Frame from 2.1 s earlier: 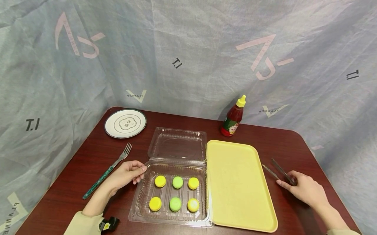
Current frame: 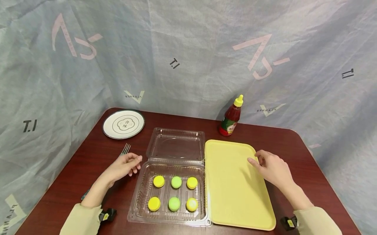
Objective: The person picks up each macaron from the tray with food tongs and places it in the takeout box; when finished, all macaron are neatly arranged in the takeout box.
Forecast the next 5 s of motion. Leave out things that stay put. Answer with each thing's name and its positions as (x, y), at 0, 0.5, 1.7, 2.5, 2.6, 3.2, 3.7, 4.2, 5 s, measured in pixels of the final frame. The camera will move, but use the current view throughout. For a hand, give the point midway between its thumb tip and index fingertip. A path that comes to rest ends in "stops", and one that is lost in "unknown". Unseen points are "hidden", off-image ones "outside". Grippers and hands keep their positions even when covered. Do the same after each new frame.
clear plastic takeout box with hinged lid: (173, 176) (173, 176) (173, 176) (174, 169) (174, 168) (173, 176) (171, 189) (172, 191) (172, 192)
left hand: (144, 160) (148, 146) (152, 144) (149, 140) (148, 140) (142, 151) (139, 174) (140, 182) (140, 184)
right hand: (254, 159) (227, 149) (207, 149) (210, 144) (211, 145) (215, 156) (213, 178) (212, 187) (211, 193)

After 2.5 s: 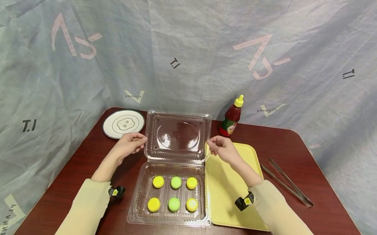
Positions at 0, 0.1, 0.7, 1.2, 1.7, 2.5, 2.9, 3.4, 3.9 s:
clear plastic takeout box with hinged lid: (174, 169) (174, 168) (173, 177) (171, 189) (172, 191) stops
left hand: (149, 140) (148, 140) (142, 151) (139, 174) (140, 182) (140, 185) (138, 192) (139, 197) (136, 204)
right hand: (210, 144) (211, 145) (215, 156) (213, 179) (212, 187) (211, 193) (212, 200) (212, 200) (211, 216)

